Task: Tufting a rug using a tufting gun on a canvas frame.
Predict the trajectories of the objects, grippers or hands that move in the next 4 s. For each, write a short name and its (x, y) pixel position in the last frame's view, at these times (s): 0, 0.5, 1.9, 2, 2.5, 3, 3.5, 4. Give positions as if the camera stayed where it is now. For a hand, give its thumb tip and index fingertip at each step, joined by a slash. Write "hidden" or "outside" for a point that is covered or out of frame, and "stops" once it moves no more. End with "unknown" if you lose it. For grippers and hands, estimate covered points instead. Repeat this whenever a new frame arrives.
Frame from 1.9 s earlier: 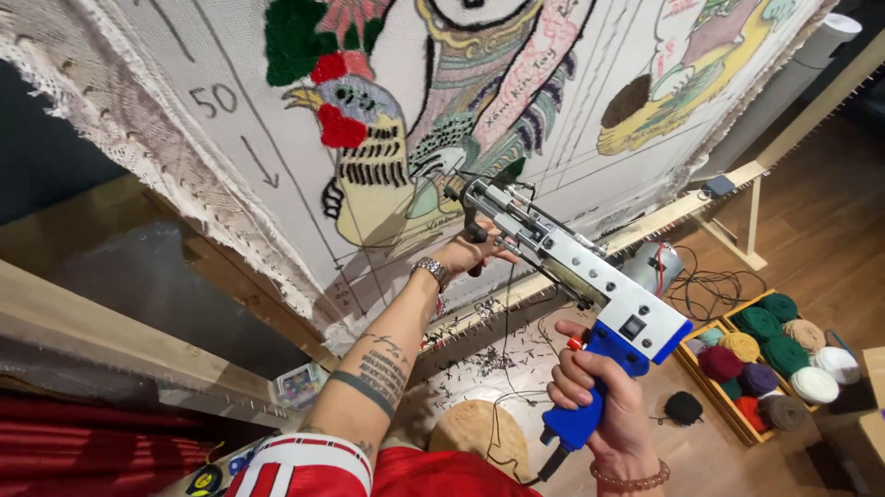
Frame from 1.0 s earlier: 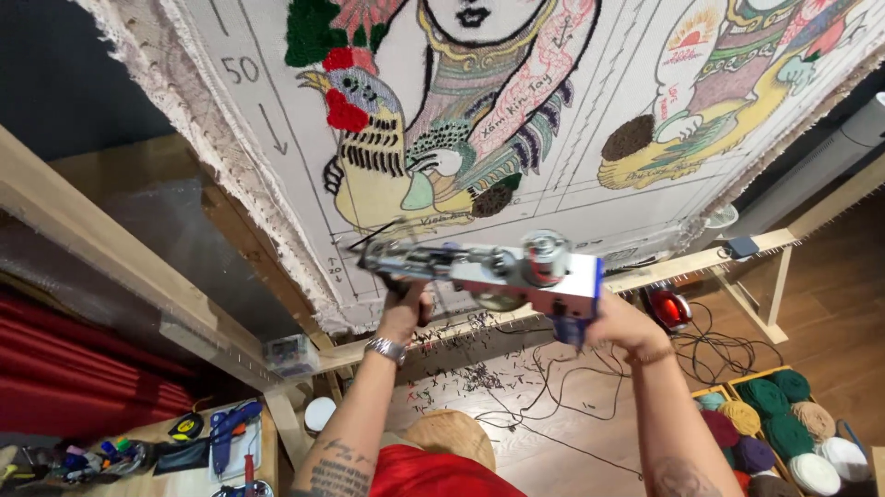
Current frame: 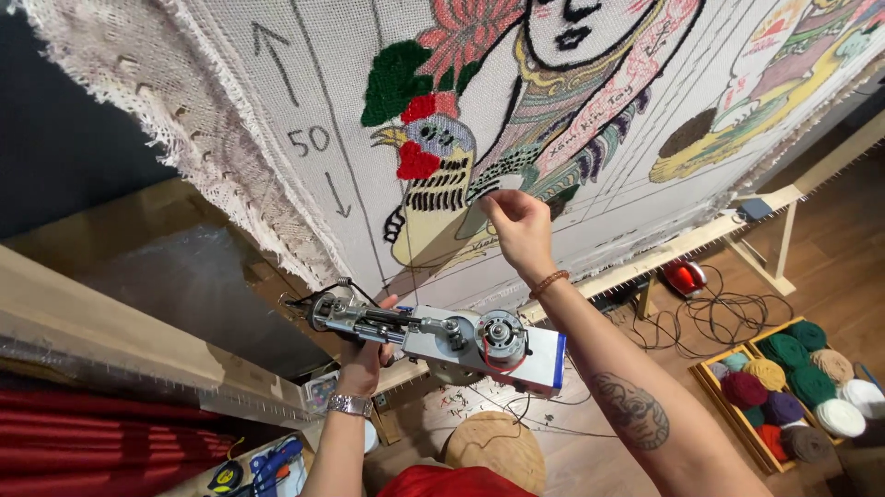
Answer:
blue and silver tufting gun: (454, 338) (452, 343) (458, 346) (460, 345) (496, 333) (586, 321) (647, 310) (650, 311)
left hand: (382, 321)/(393, 298) (381, 325)/(394, 300) (393, 336)/(398, 309) (392, 335)/(398, 308) (420, 329)/(429, 327) (498, 316)/(493, 337) (562, 319)/(547, 315) (553, 319)/(559, 316)
right hand: (482, 201)/(484, 195) (502, 211)/(501, 218) (496, 206)/(500, 184) (495, 209)/(499, 184) (611, 333)/(561, 320) (628, 393)/(634, 346) (682, 380)/(695, 373) (728, 378)/(711, 332)

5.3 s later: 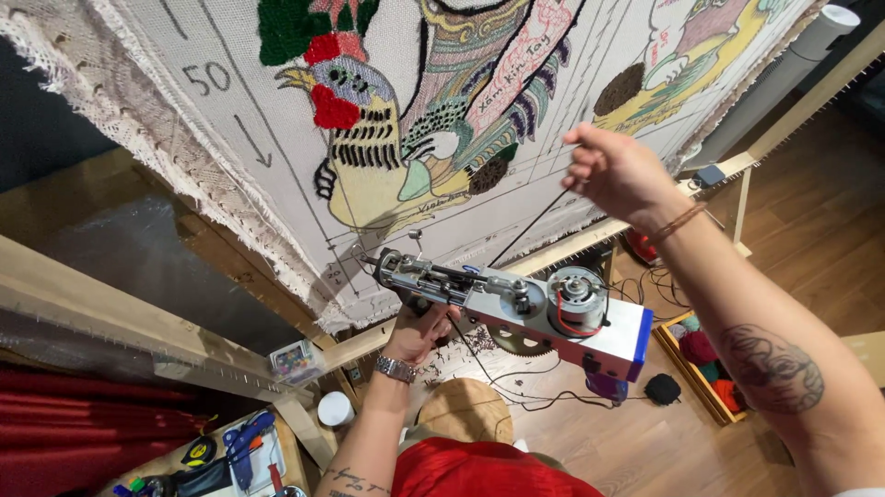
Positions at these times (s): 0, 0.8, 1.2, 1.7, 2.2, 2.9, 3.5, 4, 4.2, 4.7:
blue and silver tufting gun: (519, 306) (465, 301) (481, 302) (490, 322) (495, 390) (487, 405) stops
wire yarn threader with red tassel: hidden hidden hidden (437, 294) (437, 294) (437, 294) (437, 294) (448, 286) (453, 283) (465, 274)
black yarn strand: (532, 224) (569, 283) outside outside outside outside outside outside (538, 411) (503, 421)
left hand: (448, 300)/(444, 310) (416, 278)/(412, 272) (438, 285)/(435, 293) (457, 332)/(456, 348) (446, 420)/(442, 408) (444, 444)/(437, 439) (443, 447)/(437, 443) (467, 279)/(459, 273) (463, 259)/(460, 257) (468, 296)/(467, 296)
right hand: (581, 126)/(563, 138) (614, 242)/(603, 236) (587, 333)/(567, 287) (556, 380)/(563, 350) (552, 467)/(560, 447) (538, 475)/(541, 460) (542, 469)/(548, 439) (541, 370)/(534, 354) (532, 358)/(531, 349) (492, 388)/(488, 386)

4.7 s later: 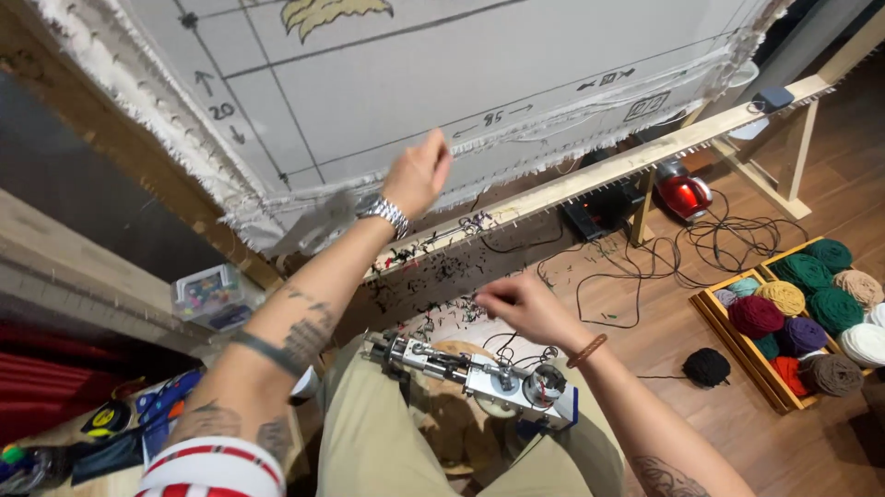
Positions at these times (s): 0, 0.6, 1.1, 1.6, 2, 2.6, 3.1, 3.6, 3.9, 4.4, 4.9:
wire yarn threader with red tassel: (445, 144) (418, 322) (417, 327) (349, 323) (361, 340) (362, 341) hidden hidden hidden hidden (360, 344)
black yarn strand: (495, 335) (416, 349) (401, 352) (372, 335) (346, 346) (338, 361) (344, 354) (359, 337) (357, 351) (359, 347) (353, 352)
left hand: (447, 164)/(446, 165) (406, 335)/(408, 321) (405, 335)/(401, 336) (318, 339)/(335, 327) (336, 364)/(346, 347) (345, 361)/(351, 341) (353, 361)/(357, 344) (358, 355)/(363, 329) (359, 356)/(367, 341) (357, 351)/(364, 347) (331, 364)/(338, 363)
right hand: (481, 305)/(474, 306) (437, 349)/(442, 364) (416, 350)/(415, 345) (383, 322)/(383, 314) (365, 336)/(367, 326) (353, 357)/(355, 355) (353, 347)/(365, 344) (373, 343)/(370, 335) (367, 354)/(359, 349) (365, 350)/(360, 347) (358, 351)/(355, 348)

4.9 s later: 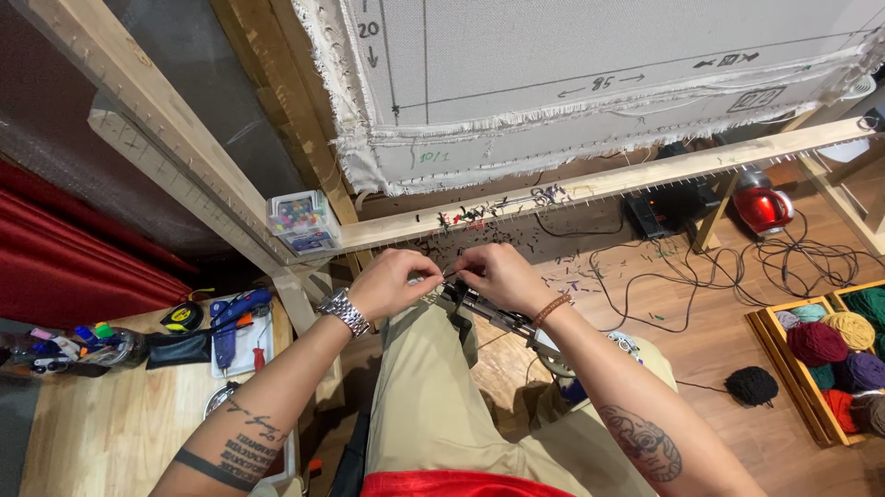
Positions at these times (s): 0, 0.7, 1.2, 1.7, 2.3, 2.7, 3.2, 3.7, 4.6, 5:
blue and silver tufting gun: (532, 335) (532, 335) (532, 335) (532, 335) (532, 335) (548, 335) (552, 335) (575, 272) outside outside
wire yarn threader with red tassel: (442, 277) (435, 280) (393, 286) (408, 262) (431, 132) stops
black yarn strand: (451, 275) (444, 278) (430, 280) (594, 167) stops
left hand: (438, 278)/(442, 280) (425, 295)/(433, 274) (376, 283)/(381, 282) (404, 233)/(409, 224) (409, 234)/(414, 226) (439, 312)/(442, 265) (465, 314)/(463, 304) (498, 237)/(496, 228) outside outside
right hand: (460, 273)/(455, 271) (452, 278)/(446, 279) (454, 282)/(450, 274) (414, 218)/(407, 215) (463, 57)/(461, 53) (487, 190)/(488, 191) (621, 403)/(633, 347) (640, 318)/(659, 281) outside unknown

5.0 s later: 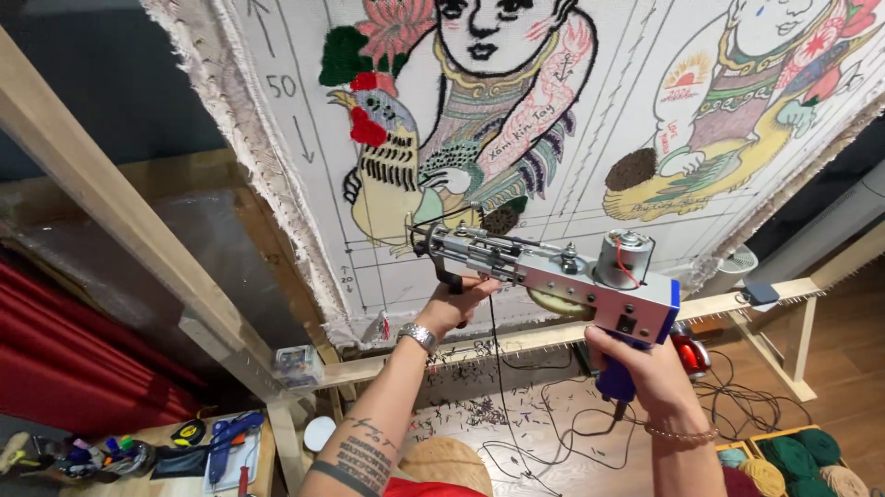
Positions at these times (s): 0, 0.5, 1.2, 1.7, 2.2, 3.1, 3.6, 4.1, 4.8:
blue and silver tufting gun: (560, 276) (569, 275) (563, 283) (556, 296) (543, 296) (498, 296) (496, 290) (488, 278) (458, 264)
left hand: (497, 282)/(492, 295) (493, 300)/(487, 307) (476, 295)/(480, 300) (461, 276)/(473, 280) (446, 274)/(455, 271) (404, 257)/(380, 261) (401, 254)/(371, 256) (394, 249)/(379, 255) (383, 208)/(370, 209)
right hand: (588, 333)/(605, 345) (587, 325)/(597, 326) (565, 334)/(574, 327) (544, 343)/(545, 337) (517, 349)/(523, 341) (444, 348)/(446, 336) (438, 340)/(439, 328) (419, 324)/(424, 315) (385, 288)/(391, 280)

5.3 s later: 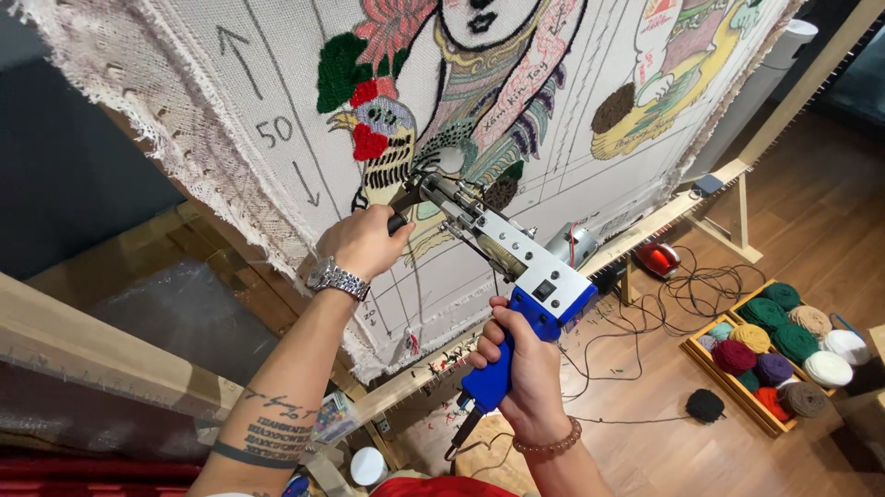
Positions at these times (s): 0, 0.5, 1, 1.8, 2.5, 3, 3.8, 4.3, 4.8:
blue and silver tufting gun: (512, 248) (517, 244) (524, 251) (527, 235) (535, 221) (530, 215) (545, 226) (560, 231) (629, 263)
left hand: (412, 224)/(390, 237) (418, 221)/(397, 227) (421, 221)/(398, 217) (424, 210)/(401, 213) (427, 206)/(405, 211) (427, 198)/(404, 209) (439, 201)/(413, 212) (454, 215)/(433, 232) (547, 251)/(529, 236)
right hand: (493, 308)/(492, 303) (503, 305)/(498, 293) (512, 309)/(506, 305) (518, 298)/(513, 291) (527, 281)/(525, 274) (526, 279)/(528, 273) (544, 280)/(544, 275) (560, 288)/(553, 275) (640, 338)/(659, 354)

